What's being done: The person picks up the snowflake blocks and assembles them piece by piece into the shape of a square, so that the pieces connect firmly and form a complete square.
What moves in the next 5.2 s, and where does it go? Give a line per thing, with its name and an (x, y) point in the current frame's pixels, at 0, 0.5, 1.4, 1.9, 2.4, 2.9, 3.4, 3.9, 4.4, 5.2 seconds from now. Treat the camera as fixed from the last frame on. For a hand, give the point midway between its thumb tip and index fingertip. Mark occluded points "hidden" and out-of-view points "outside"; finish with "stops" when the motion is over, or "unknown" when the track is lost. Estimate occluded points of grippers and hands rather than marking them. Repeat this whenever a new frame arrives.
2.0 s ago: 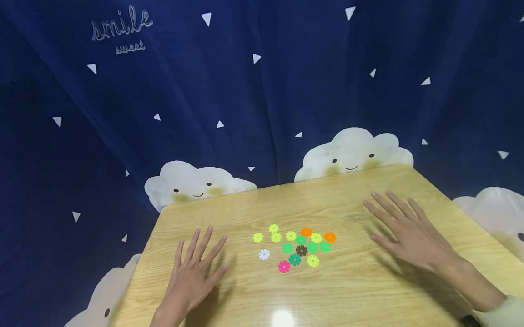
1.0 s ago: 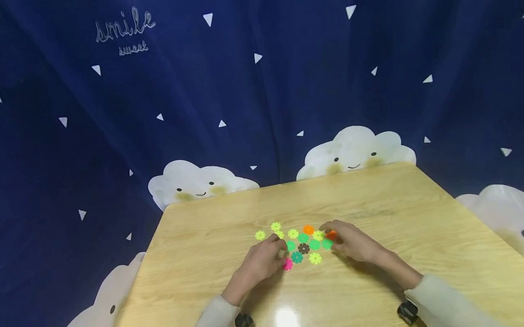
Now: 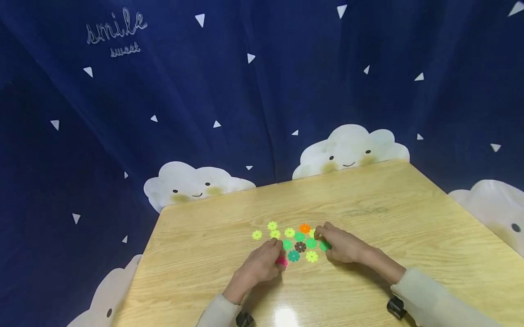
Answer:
pink snowflake block: (282, 262) (283, 262) (278, 251) (278, 251) (288, 243) (291, 242) (293, 242) (294, 244) (294, 244) (296, 247)
green snowflake block: (324, 245) (326, 247) (327, 249) (318, 246) (308, 235) (306, 236) (306, 238) (305, 239) (305, 239) (306, 244)
left hand: (284, 263) (286, 264) (283, 257) (283, 250) (293, 243) (295, 239) (296, 240) (297, 241) (298, 242) (301, 246)
right hand: (324, 245) (326, 250) (327, 252) (319, 245) (312, 235) (308, 236) (309, 236) (310, 239) (310, 240) (311, 245)

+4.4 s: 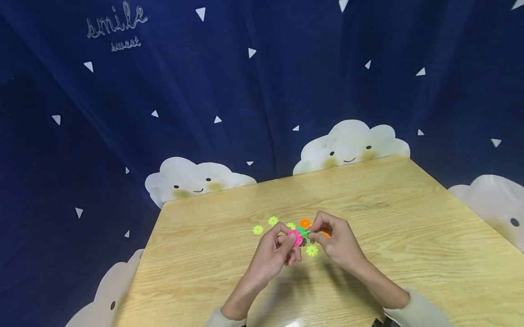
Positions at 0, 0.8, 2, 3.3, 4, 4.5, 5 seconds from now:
pink snowflake block: (295, 238) (297, 242) (282, 235) (283, 235) (286, 235) stops
green snowflake block: (305, 233) (306, 238) (293, 237) hidden hidden hidden (301, 236)
orange snowflake block: (327, 234) (327, 234) (327, 234) (329, 234) (333, 241) (324, 236) (315, 229)
right hand: (311, 234) (311, 239) (321, 211) (330, 234) (332, 240) (325, 234) (319, 228)

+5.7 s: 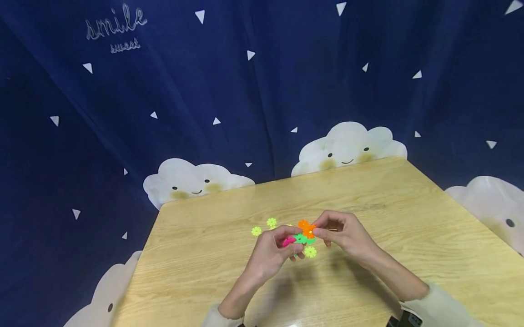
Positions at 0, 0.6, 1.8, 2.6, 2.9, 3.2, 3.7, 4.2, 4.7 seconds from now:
pink snowflake block: (288, 241) (288, 244) (287, 249) (279, 245) stops
green snowflake block: (300, 239) (300, 241) (296, 247) (286, 243) (284, 242) (284, 242) (284, 242) stops
orange snowflake block: (309, 232) (309, 236) (302, 240) (295, 237) (293, 236) (293, 235) (294, 235) (295, 236) (297, 237)
right hand: (315, 232) (318, 238) (308, 238) (315, 226) (316, 231) (312, 248) (311, 255) (314, 256) (319, 258)

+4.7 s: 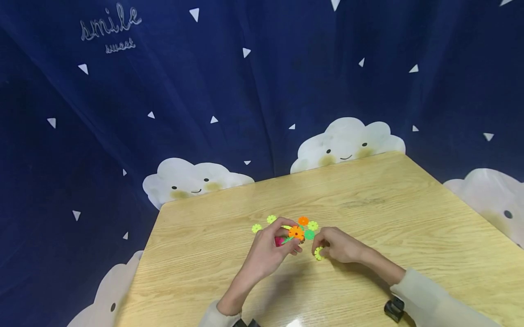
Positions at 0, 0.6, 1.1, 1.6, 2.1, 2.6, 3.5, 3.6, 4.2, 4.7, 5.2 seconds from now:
pink snowflake block: (279, 242) (280, 242) (281, 241) (281, 242) (282, 243) (282, 243) (280, 242) (281, 243) (289, 263) (290, 270) (288, 270)
green snowflake block: (287, 240) (288, 240) (289, 238) (290, 239) (291, 240) (290, 241) (287, 241) (287, 241) (294, 253) (292, 256) (291, 257)
orange snowflake block: (296, 233) (297, 234) (298, 232) (299, 232) (301, 234) (300, 235) (298, 235) (298, 236) (298, 242) (294, 244) (293, 245)
yellow snowflake block: (318, 253) (316, 250) (314, 227) (313, 224) (311, 226) (310, 227) (306, 229) (306, 230) (301, 229) (296, 232) (297, 234)
right hand: (319, 254) (317, 249) (317, 224) (317, 222) (315, 227) (315, 229) (311, 230) (312, 230) (301, 229) (302, 222) (308, 219)

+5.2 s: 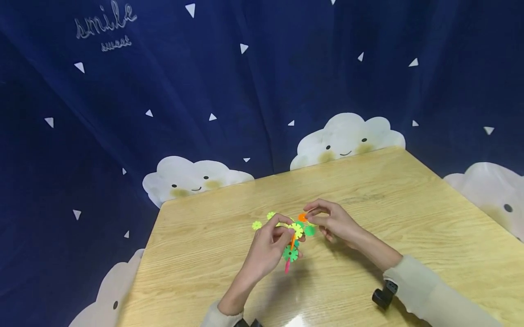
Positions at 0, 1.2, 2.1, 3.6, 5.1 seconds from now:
pink snowflake block: (287, 266) (286, 266) (292, 265) (301, 266) (307, 262)
green snowflake block: (291, 253) (289, 254) (292, 251) (297, 252) (301, 248)
green snowflake block: (309, 231) (312, 233) (313, 235) (304, 223) (302, 221)
right hand: (308, 215) (313, 233) (313, 234) (310, 224) (308, 222)

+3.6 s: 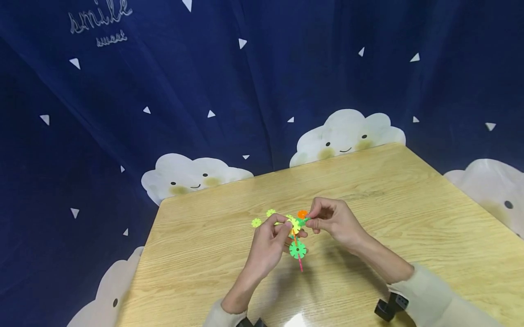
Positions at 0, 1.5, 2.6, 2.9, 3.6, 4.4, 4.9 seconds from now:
pink snowflake block: (300, 264) (307, 261) (296, 257) stops
yellow snowflake block: (293, 226) (294, 224) (279, 223) stops
green snowflake block: (304, 222) (302, 220) (291, 219) stops
yellow snowflake block: (312, 219) (312, 219) (312, 219) (312, 219) (313, 219) (316, 225) (315, 233)
left hand: (295, 224) (297, 219) (292, 214) stops
right hand: (310, 222) (308, 221) (313, 200) (313, 208) (313, 220) (316, 230) (317, 233)

